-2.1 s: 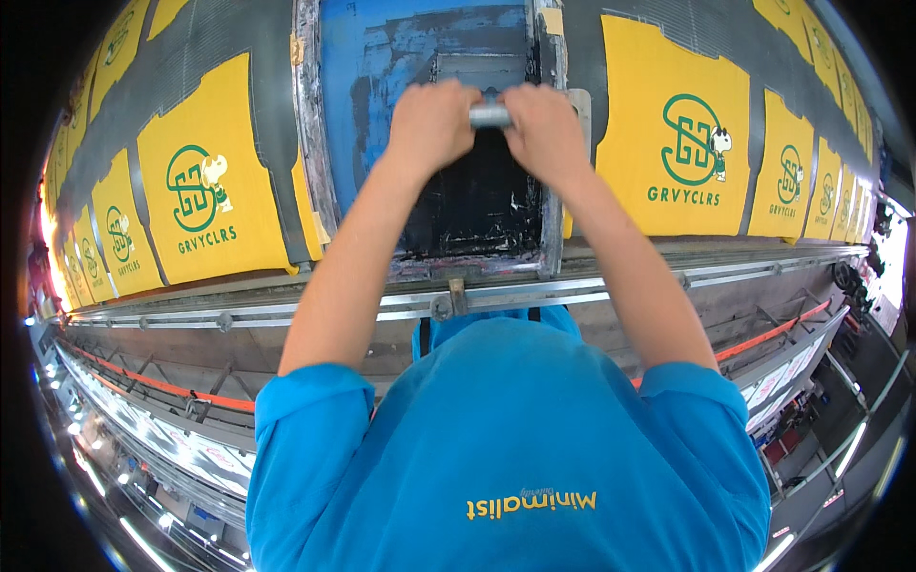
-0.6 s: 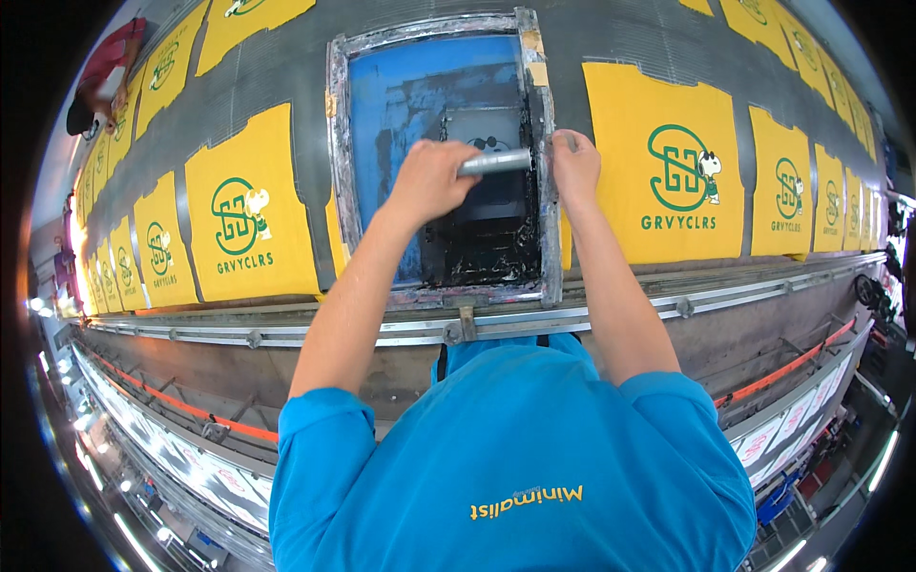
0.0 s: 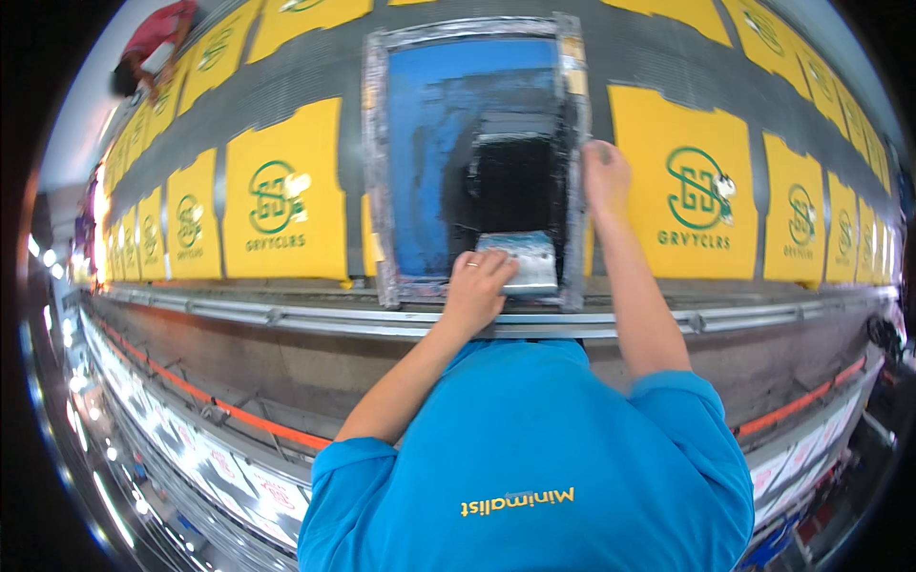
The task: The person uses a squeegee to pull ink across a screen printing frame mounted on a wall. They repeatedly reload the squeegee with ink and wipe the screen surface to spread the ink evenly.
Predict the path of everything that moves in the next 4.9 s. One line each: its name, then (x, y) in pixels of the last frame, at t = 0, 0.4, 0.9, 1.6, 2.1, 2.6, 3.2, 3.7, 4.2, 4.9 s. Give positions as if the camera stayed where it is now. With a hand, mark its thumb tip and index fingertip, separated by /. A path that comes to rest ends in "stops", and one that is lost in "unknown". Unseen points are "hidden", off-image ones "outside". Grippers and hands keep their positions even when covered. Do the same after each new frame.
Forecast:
metal-handled squeegee: (515, 263) (408, 258) (319, 276) (290, 204) (302, 244) (307, 159) (307, 236) (319, 231) (304, 277) (304, 285)
blue mesh screen printing frame: (475, 160) (379, 167) (299, 192) (272, 199) (272, 199) (272, 199) (272, 199) (302, 196) (309, 189) (310, 195)
left hand: (500, 293)/(517, 264) (393, 287)/(401, 257) (305, 301)/(309, 273) (284, 214)/(286, 202) (297, 245)/(301, 238) (307, 167)/(305, 159) (301, 244)/(301, 234) (301, 250)/(310, 229) (280, 296)/(291, 274) (278, 305)/(289, 282)
right hand: (590, 146)/(596, 145) (476, 134)/(489, 130) (358, 174)/(373, 166) (322, 162)/(346, 148) (311, 246)/(307, 240) (317, 166)/(315, 154) (346, 199)/(359, 186) (379, 174)/(389, 169) (332, 186)/(355, 176) (337, 195)/(360, 181)

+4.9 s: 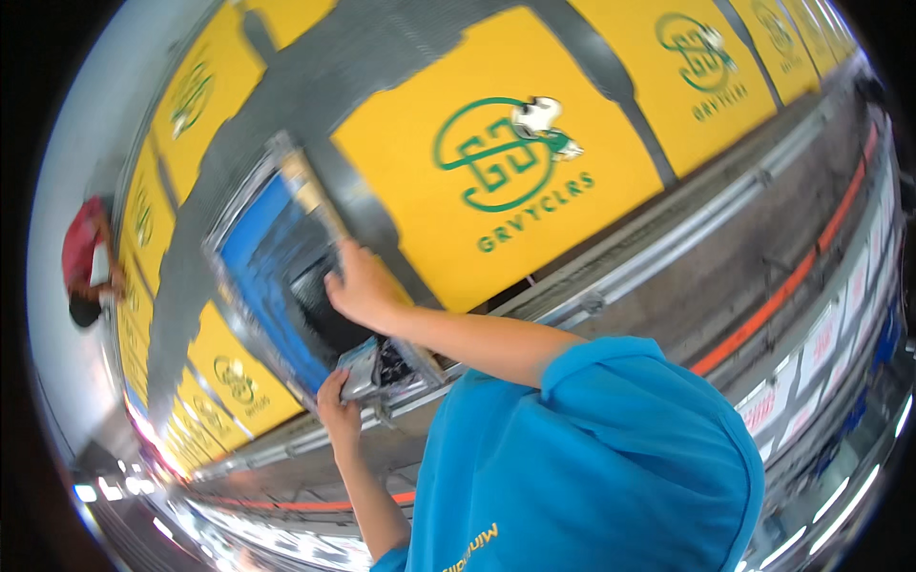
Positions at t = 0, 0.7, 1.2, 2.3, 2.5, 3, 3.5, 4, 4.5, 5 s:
metal-handled squeegee: (359, 368) (278, 404) (264, 407) (229, 332) (225, 334) (272, 396) (264, 370) (293, 392) (252, 424) (234, 431)
blue mesh screen printing frame: (308, 283) (229, 382) (231, 366) (232, 366) (232, 366) (232, 366) (232, 366) (243, 362) (212, 397) (213, 394)
left hand: (348, 400)/(344, 374) (283, 415)/(271, 402) (269, 416)/(262, 410) (231, 344)/(227, 333) (231, 340)/(228, 333) (271, 395)/(267, 388) (260, 372)/(262, 365) (299, 407)/(289, 391) (260, 433)/(247, 423) (238, 438)/(230, 430)
right hand: (333, 274)/(345, 245) (230, 320)/(234, 302) (246, 325)/(246, 308) (246, 332)/(247, 310) (228, 341)/(218, 326) (274, 391)/(266, 389) (270, 366)/(263, 367) (270, 309)/(279, 285) (221, 365)/(222, 348) (220, 377)/(217, 365)

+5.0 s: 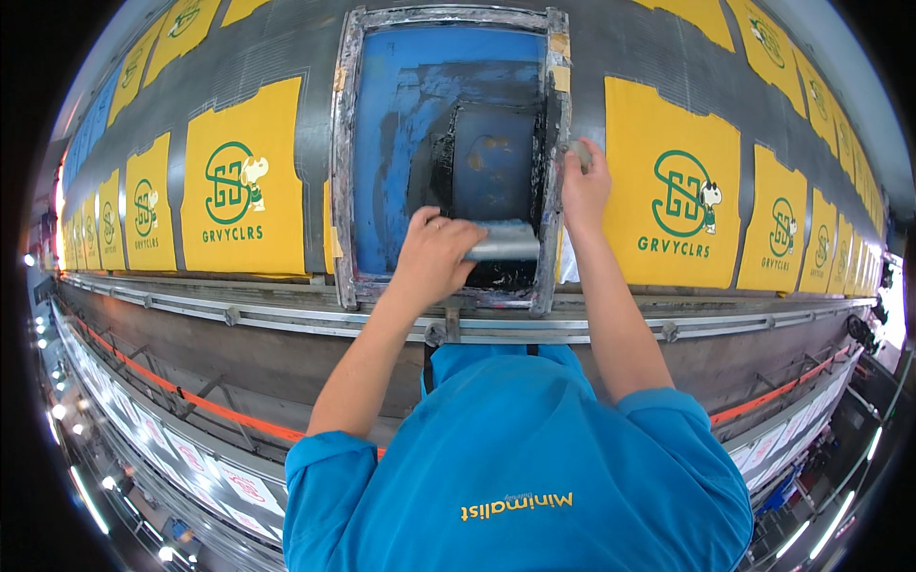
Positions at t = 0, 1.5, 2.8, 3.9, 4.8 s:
metal-handled squeegee: (495, 242) (497, 113) (472, 261) (241, 191) (263, 183)
blue mesh screen printing frame: (451, 154) (451, 157) (430, 152) (247, 169) (242, 178)
left hand: (469, 259)/(482, 233) (494, 129)/(486, 120) (432, 288)/(460, 260) (235, 204)/(238, 184) (258, 185)/(265, 176)
right hand: (569, 152)/(578, 139) (511, 128)/(518, 115) (563, 126)/(576, 115) (309, 155)/(329, 142) (271, 184)/(268, 178)

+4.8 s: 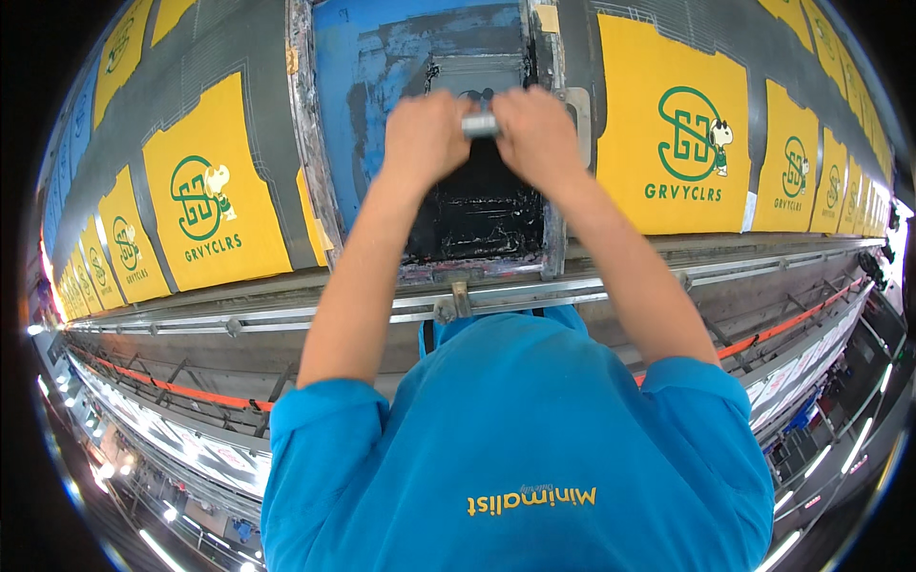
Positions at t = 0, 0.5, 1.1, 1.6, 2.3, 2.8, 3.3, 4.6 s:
metal-handled squeegee: (478, 124) (479, 52) (484, 166) (486, 157) (280, 255) (245, 265) (279, 247) (243, 136)
blue mesh screen printing frame: (429, 117) (429, 117) (429, 117) (425, 107) (228, 179) (221, 184) stops
left hand: (462, 127)/(469, 114) (477, 76)/(463, 63) (476, 180)/(474, 160) (456, 181)/(478, 150) (274, 270)/(269, 254) (245, 276)/(236, 262) (272, 264)/(270, 247) (239, 147)/(234, 138)
right hand: (501, 127)/(502, 119) (497, 69)/(503, 56) (559, 121)/(571, 108) (567, 88)/(575, 82) (338, 116)/(353, 98) (307, 126)/(324, 107) (302, 129)/(326, 108) (284, 136)/(309, 111)

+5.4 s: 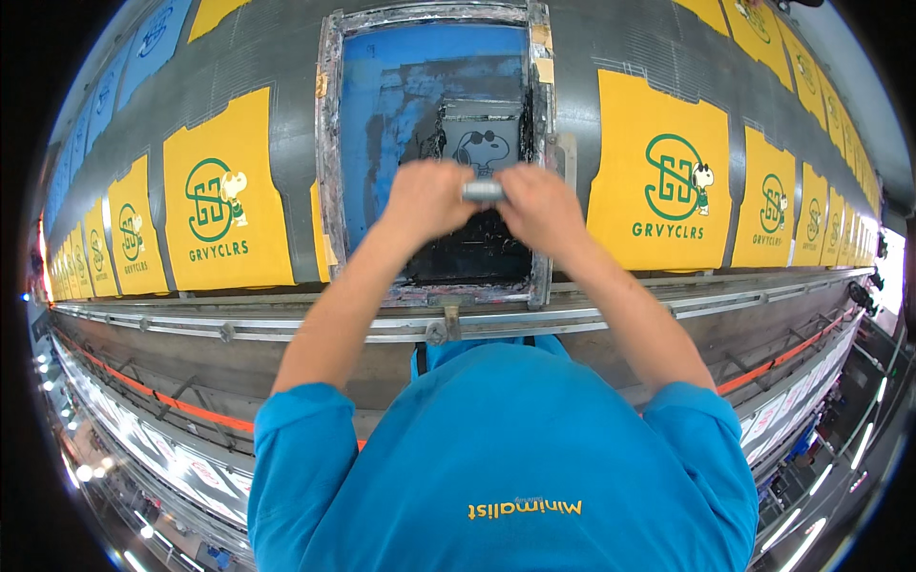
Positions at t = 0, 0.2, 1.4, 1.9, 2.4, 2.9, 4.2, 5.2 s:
metal-handled squeegee: (481, 190) (490, 103) (487, 135) (467, 252) (268, 261) (245, 169) (249, 163) (242, 214)
blue mesh screen printing frame: (435, 150) (435, 150) (435, 150) (415, 150) (235, 183) (220, 189) (220, 189) (228, 183)
left hand: (482, 200)/(463, 190) (489, 124)/(469, 114) (469, 153)/(480, 130) (434, 282)/(455, 251) (260, 284)/(262, 254) (237, 187)/(242, 167) (244, 173)/(247, 165) (228, 227)/(238, 210)
right hand: (502, 200)/(501, 181) (507, 121)/(509, 107) (555, 133)/(565, 127) (549, 113)/(561, 102) (315, 149)/(326, 133) (298, 163)/(320, 145) (256, 169)/(254, 161) (299, 152)/(319, 140)

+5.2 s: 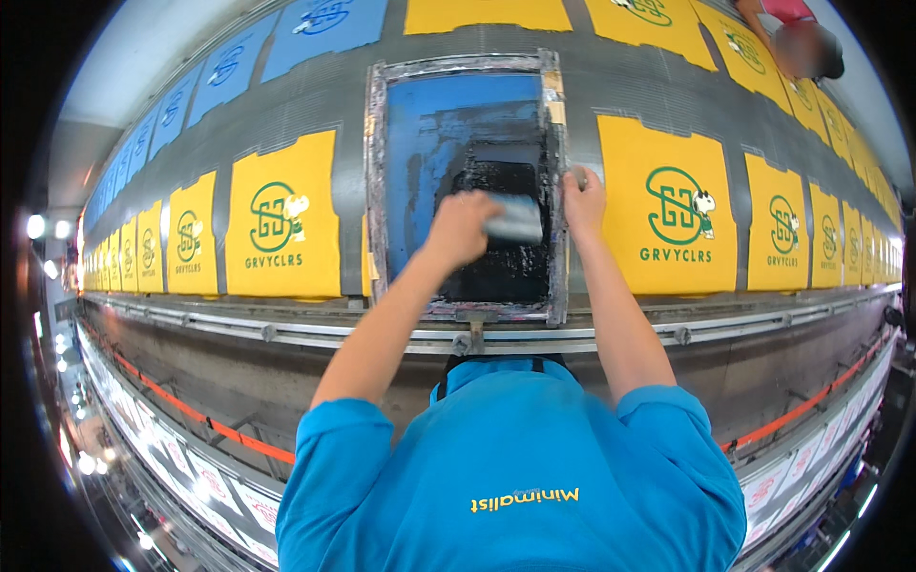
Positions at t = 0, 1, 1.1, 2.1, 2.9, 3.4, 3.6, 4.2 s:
metal-handled squeegee: (504, 217) (302, 284) (300, 280) (301, 254) (308, 242) (299, 206) (304, 185) (273, 279)
blue mesh screen printing frame: (465, 186) (285, 215) (294, 215) (280, 211) (280, 211) (280, 211) (280, 211) (263, 211)
left hand: (478, 228)/(498, 212) (290, 298)/(300, 275) (288, 296)/(298, 273) (294, 259)/(304, 244) (296, 246)/(304, 237) (292, 216)/(296, 207) (293, 198)/(303, 182) (267, 300)/(268, 277)
right hand: (567, 174)/(576, 170) (364, 193)/(374, 182) (363, 194)/(374, 183) (307, 252)/(305, 249) (321, 246)/(313, 236) (360, 189)/(372, 181) (363, 188)/(374, 178) (311, 173)/(327, 162)

